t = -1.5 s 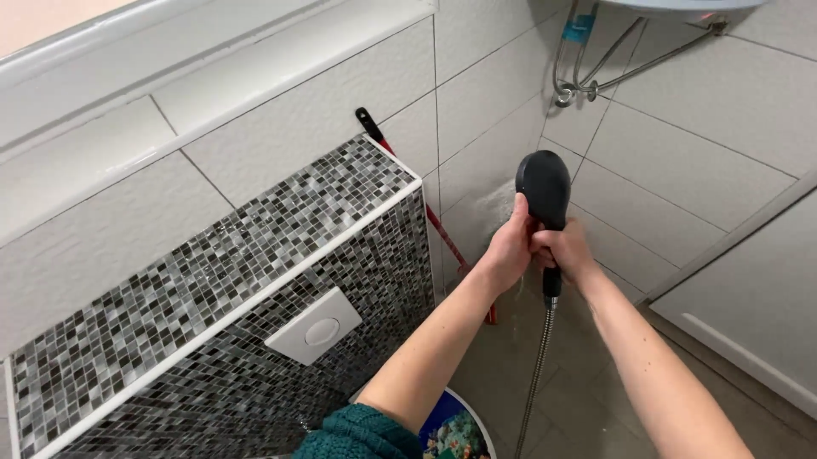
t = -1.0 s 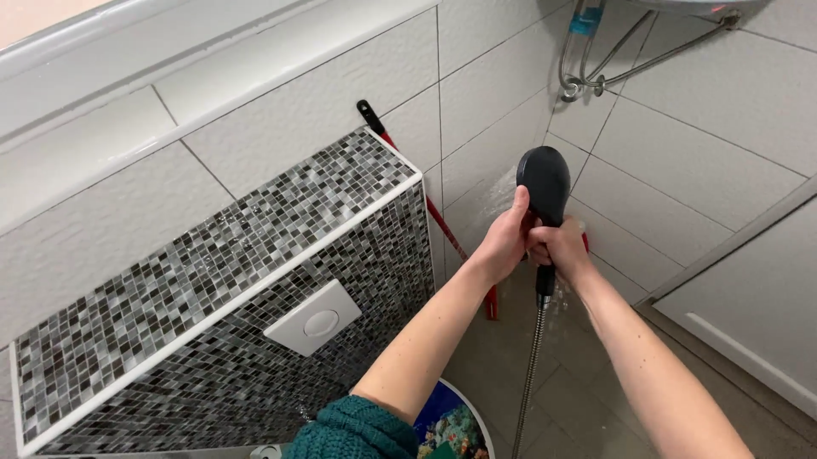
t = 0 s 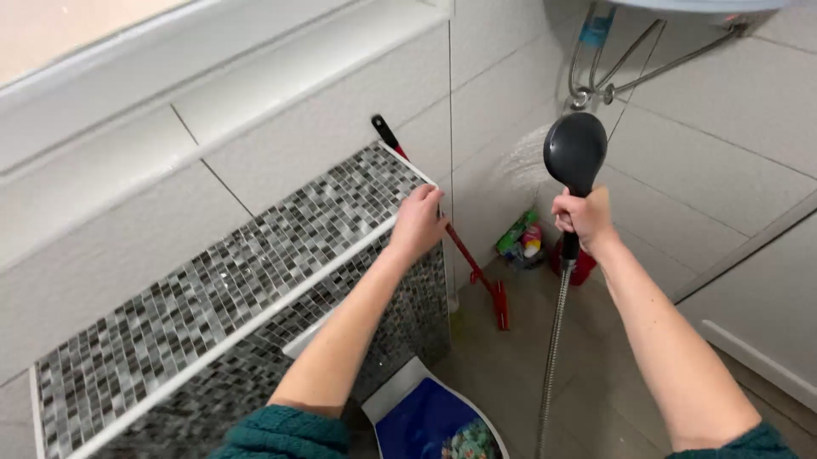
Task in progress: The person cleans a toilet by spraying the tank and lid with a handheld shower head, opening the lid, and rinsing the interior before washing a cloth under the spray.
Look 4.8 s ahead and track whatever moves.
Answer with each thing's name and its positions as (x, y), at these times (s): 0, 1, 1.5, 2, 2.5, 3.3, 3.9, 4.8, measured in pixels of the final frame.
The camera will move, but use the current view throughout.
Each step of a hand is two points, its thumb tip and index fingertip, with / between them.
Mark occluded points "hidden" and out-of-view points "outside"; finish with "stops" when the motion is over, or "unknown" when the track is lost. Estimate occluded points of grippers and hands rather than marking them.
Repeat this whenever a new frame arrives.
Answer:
black handheld shower head: (576, 154) (423, 68) (455, 56) (495, 68) (443, 108) (456, 168) (455, 191) (454, 233)
left hand: (446, 221)/(443, 195) (410, 226)/(424, 183) (409, 227)/(423, 182) (409, 228)/(423, 183) (419, 218)/(421, 181) (432, 174)/(423, 190) (424, 177)/(425, 181) (424, 177)/(428, 181)
right hand: (552, 207)/(565, 213) (427, 123)/(434, 123) (440, 109)/(448, 114) (474, 119)/(483, 125) (444, 159)/(452, 157) (460, 213)/(475, 209) (461, 232)/(475, 228) (457, 269)/(464, 266)

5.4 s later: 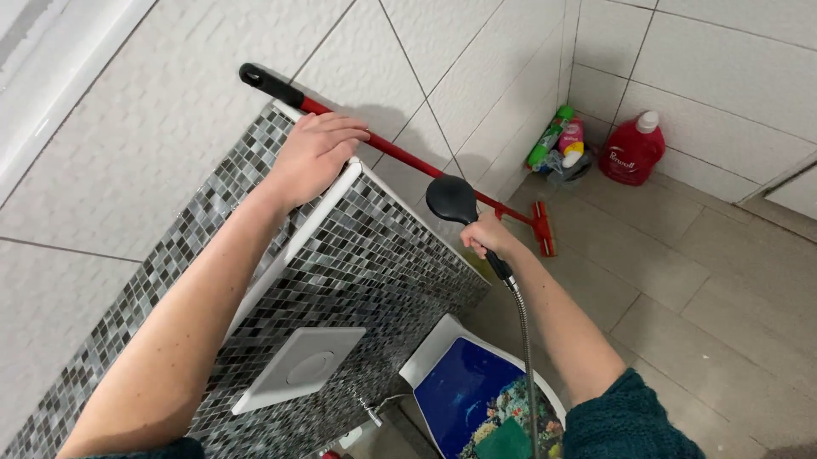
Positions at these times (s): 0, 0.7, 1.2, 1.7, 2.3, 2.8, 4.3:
black handheld shower head: (453, 201) (406, 153) (348, 150) (333, 156) (244, 228) (161, 303) outside
left hand: (353, 136)/(368, 141) (354, 138)/(365, 128) (341, 157)/(346, 142) (353, 173)/(350, 156) (268, 238)/(227, 190) (190, 319)/(157, 268) outside/(50, 441)
right hand: (466, 244)/(472, 242) (414, 211)/(427, 213) (381, 209)/(386, 210) (362, 216)/(369, 215) (287, 280)/(296, 283) (213, 357)/(217, 355) outside

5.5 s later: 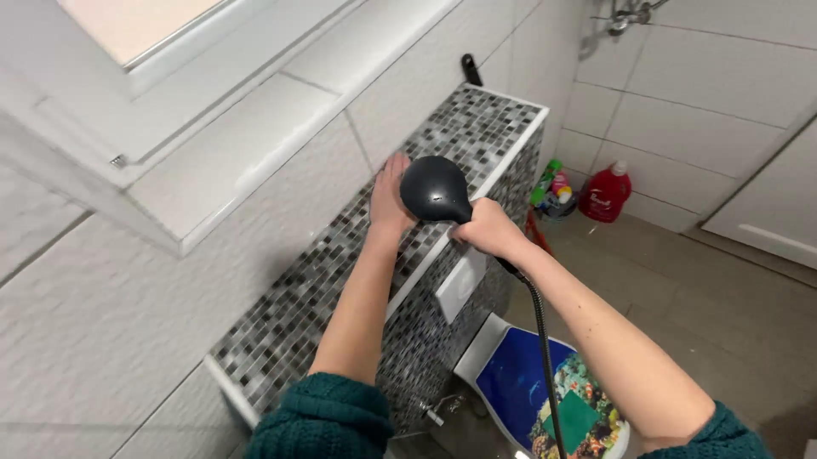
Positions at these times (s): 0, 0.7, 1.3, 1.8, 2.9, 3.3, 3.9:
black handheld shower head: (437, 191) (531, 169) (494, 245) (451, 303) (423, 377) (484, 311) (561, 320)
left hand: (412, 211)/(406, 159) (494, 159)/(510, 134) (464, 229)/(479, 207) (412, 349)/(418, 319) (410, 358)/(425, 331) (467, 328)/(467, 327) (525, 374)/(530, 377)
right hand: (457, 238)/(464, 237) (521, 220)/(529, 221) (487, 288)/(498, 300) (453, 348)/(465, 360) (440, 405)/(448, 412) (487, 345)/(495, 350) (553, 355)/(561, 365)

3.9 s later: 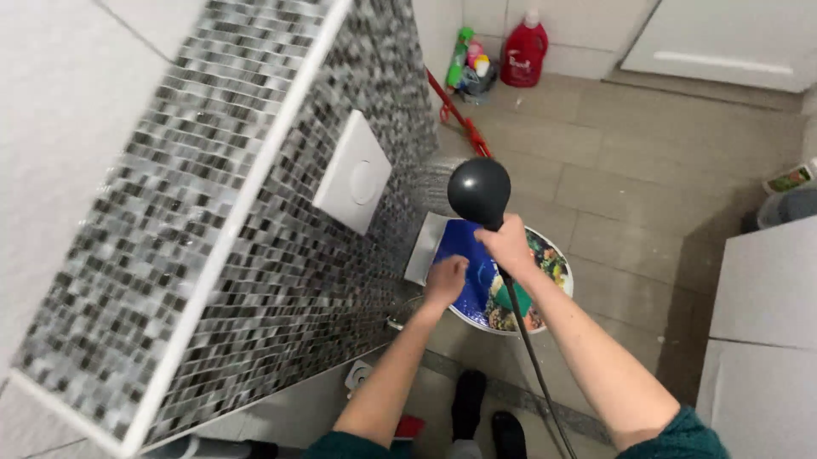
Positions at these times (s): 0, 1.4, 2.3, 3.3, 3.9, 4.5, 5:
black handheld shower head: (480, 194) (510, 322) (525, 327) stops
green scouring cloth: (512, 298) (515, 283) (543, 302) (531, 301) (532, 303) (532, 304) (539, 303)
left hand: (461, 261)/(467, 262) (521, 362)/(508, 364) (541, 370)/(530, 372) (536, 377)/(530, 375) (541, 378)/(540, 375) (536, 379)/(535, 375) (534, 378)/(525, 379)
right hand: (479, 233)/(488, 241) (496, 312)/(506, 276) (568, 298)/(534, 283) (539, 292)/(516, 282) (523, 312)/(532, 316) (541, 302)/(532, 298) (525, 295)/(525, 291)

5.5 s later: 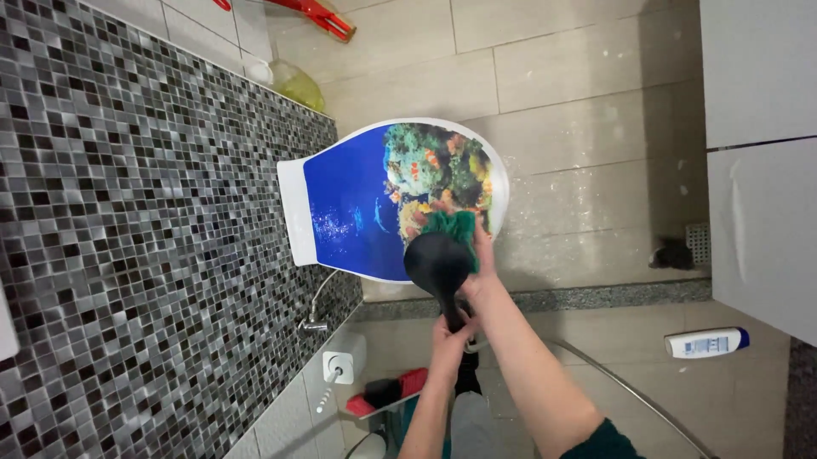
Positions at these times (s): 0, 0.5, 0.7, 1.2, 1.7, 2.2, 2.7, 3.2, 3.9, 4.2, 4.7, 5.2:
black handheld shower head: (438, 268) (417, 275) (407, 280) (408, 278) (416, 277) (441, 277) (461, 261) (500, 222) (449, 282) (430, 288) (331, 344) (241, 372)
green scouring cloth: (452, 231) (413, 235) (409, 229) (419, 240) (423, 235) (426, 230) (461, 258) (497, 287) hidden hidden hidden (303, 395)
toilet lid with coral reef print: (403, 200) (403, 200) (403, 200) (403, 200) (403, 200) (403, 200) (403, 200) (403, 200) (406, 192) (403, 191) (336, 202) (209, 227)
left hand: (480, 319)/(467, 327) (464, 329)/(457, 334) (459, 327)/(451, 337) (460, 328)/(451, 333) (464, 328)/(456, 331) (479, 325)/(468, 335) (490, 312)/(483, 317) (507, 303)/(516, 269) (439, 251)/(442, 245) (413, 256)/(417, 250) (312, 334)/(324, 320) (244, 325)/(261, 309)
right hand: (474, 210)/(435, 204) (405, 235)/(393, 222) (397, 233)/(392, 218) (408, 223)/(395, 238) (410, 222)/(410, 227) (437, 227)/(425, 211) (475, 234)/(474, 236) (492, 264)/(497, 262) (468, 304)/(480, 299) (451, 308)/(461, 296) (368, 354)/(384, 345) (285, 383)/(289, 357)

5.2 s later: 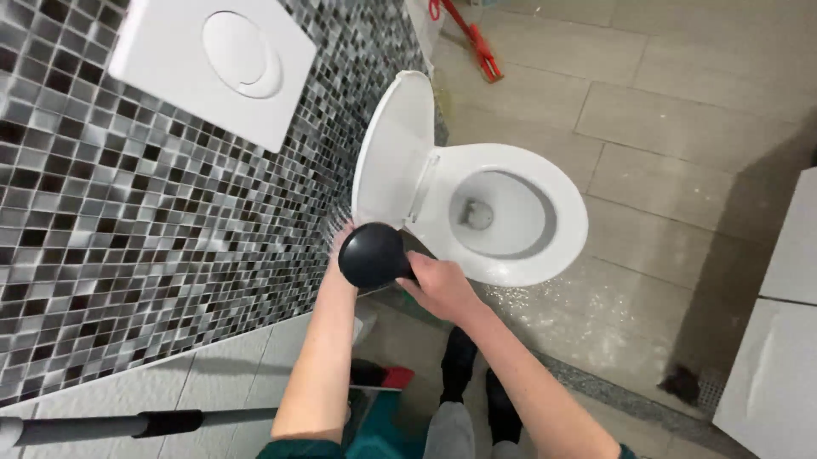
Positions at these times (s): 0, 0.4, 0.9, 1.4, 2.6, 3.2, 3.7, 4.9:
black handheld shower head: (374, 256) (359, 199) (404, 114) (404, 138) (459, 287) (555, 293) (611, 249) (486, 174)
green scouring cloth: (406, 296) (391, 243) (411, 180) (414, 199) (470, 326) (543, 333) (584, 291) (485, 238)
toilet lid with coral reef print: (393, 153) (380, 142) (365, 156) (371, 148) stops
left hand: (365, 234)/(372, 233) (331, 224)/(341, 224) (333, 228)/(333, 231) (361, 245)/(371, 249) (436, 264)/(441, 258) (487, 292)/(480, 293) (493, 282)/(490, 283) (481, 285)/(485, 283)
right hand: (400, 280)/(408, 265) (383, 228)/(393, 216) (402, 159)/(423, 157) (401, 180)/(419, 176) (469, 311)/(480, 314) (550, 320)/(559, 325) (588, 272)/(606, 270) (482, 214)/(504, 204)

